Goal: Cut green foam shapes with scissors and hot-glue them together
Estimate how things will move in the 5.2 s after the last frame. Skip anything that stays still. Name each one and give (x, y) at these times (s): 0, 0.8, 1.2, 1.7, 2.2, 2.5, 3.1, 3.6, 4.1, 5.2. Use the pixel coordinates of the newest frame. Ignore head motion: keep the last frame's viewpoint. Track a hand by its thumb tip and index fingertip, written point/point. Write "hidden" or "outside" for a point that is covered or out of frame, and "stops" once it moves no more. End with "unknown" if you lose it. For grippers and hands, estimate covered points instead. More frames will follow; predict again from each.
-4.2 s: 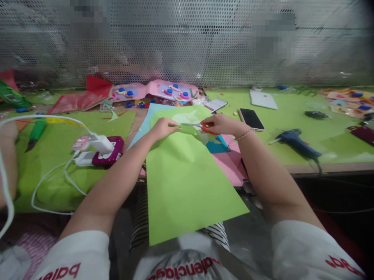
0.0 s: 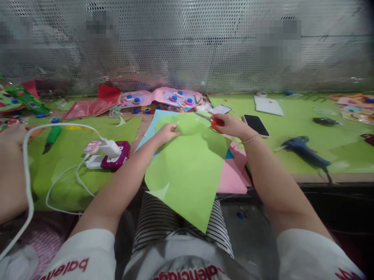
light green foam sheet: (188, 165) (187, 167) (188, 169) (188, 170) (188, 171) stops
right hand: (212, 127)/(217, 125) (209, 129)/(211, 126) (208, 130)/(209, 129) (210, 130)/(210, 128) (210, 132)/(212, 131) (211, 132)/(212, 131) (212, 132)/(212, 131) (212, 133)/(213, 131) (211, 133)/(213, 132) (212, 133)/(215, 133)

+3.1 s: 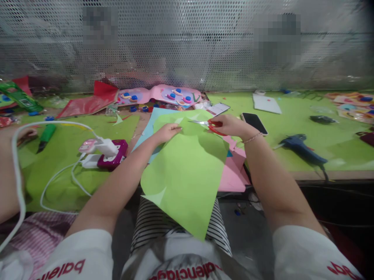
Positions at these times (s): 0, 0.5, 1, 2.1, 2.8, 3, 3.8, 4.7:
right hand: (210, 130)/(210, 130) (210, 131)/(211, 129) (210, 131)/(211, 130) (211, 131)/(213, 131) (210, 133)/(215, 132) (211, 132)/(215, 132) (211, 133)/(215, 133) (210, 134)/(216, 135)

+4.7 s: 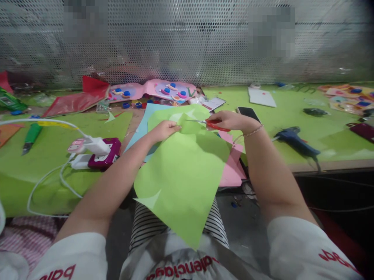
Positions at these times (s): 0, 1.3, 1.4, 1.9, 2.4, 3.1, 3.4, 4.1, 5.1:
light green foam sheet: (183, 173) (183, 181) (184, 182) (183, 176) (184, 177) (185, 183) (184, 184) (184, 183) (184, 151)
red-handled scissors: (206, 122) (207, 125) (206, 125) (209, 124) (208, 127) (207, 129) (205, 129) (204, 130) (207, 106)
left hand: (182, 128)/(173, 133) (185, 133)/(172, 134) (186, 133)/(172, 134) (182, 136)/(172, 137) (183, 137)/(175, 141) (184, 139)/(175, 141) (184, 139)/(175, 142) (184, 138)/(177, 142) (170, 117)/(170, 119)
right hand: (205, 130)/(211, 130) (208, 133)/(214, 133) (207, 133)/(212, 133) (208, 132)/(215, 132) (210, 134)/(211, 133) (209, 136)/(209, 134) (208, 136)/(207, 135) (208, 137)/(206, 135) (209, 113)/(210, 112)

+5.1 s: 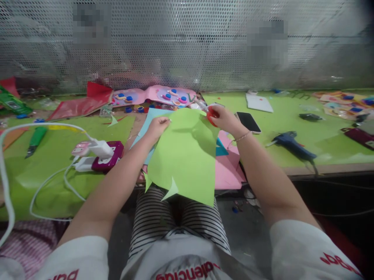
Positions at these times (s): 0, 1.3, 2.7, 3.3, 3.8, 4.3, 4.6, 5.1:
light green foam sheet: (185, 154) (184, 169) (184, 169) (184, 169) (184, 147) (184, 127) stops
red-handled scissors: (207, 111) (199, 122) (199, 123) (199, 122) (206, 116) (213, 110) stops
pointed green foam scrap: (172, 190) (172, 190) (172, 190) (172, 190) (172, 190) (172, 190) (190, 149) (164, 131)
left hand: (172, 122)/(171, 123) (178, 129)/(181, 128) stops
right hand: (209, 118)/(210, 117) (205, 126)/(201, 122) stops

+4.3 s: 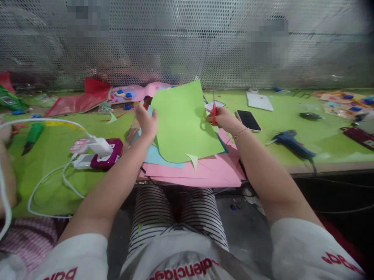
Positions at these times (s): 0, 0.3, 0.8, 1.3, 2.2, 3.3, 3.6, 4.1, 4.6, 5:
light green foam sheet: (183, 124) (184, 123) (184, 122) (184, 122) (190, 168) (190, 129) (190, 119) (181, 173) (184, 182) (185, 181)
red-handled scissors: (214, 108) (214, 110) (214, 110) (216, 109) (200, 118) (217, 106) (222, 103) (211, 109) (199, 125) (198, 125)
pointed green foam scrap: (194, 160) (190, 147) (163, 128) (135, 107) hidden hidden hidden hidden hidden hidden
right hand: (206, 120)/(210, 115) (209, 121)/(211, 116) (208, 121)/(211, 116) (210, 121)/(213, 115) (199, 135)/(200, 127) unknown

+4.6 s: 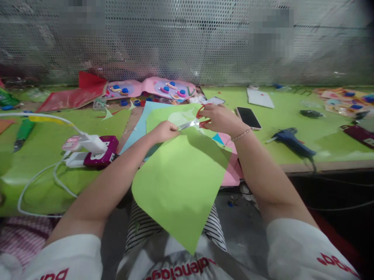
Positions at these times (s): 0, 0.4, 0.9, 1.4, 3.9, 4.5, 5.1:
light green foam sheet: (182, 180) (182, 179) (182, 179) (182, 179) (185, 139) (186, 158) (185, 158)
red-handled scissors: (197, 122) (196, 122) (196, 122) (196, 123) (218, 101) (201, 112) (203, 118)
right hand: (200, 124)/(197, 118) (201, 125)/(197, 120) (201, 125)/(197, 120) (201, 126)/(197, 122) (206, 115)/(213, 108) (193, 122)/(204, 118) (196, 124)/(208, 125)

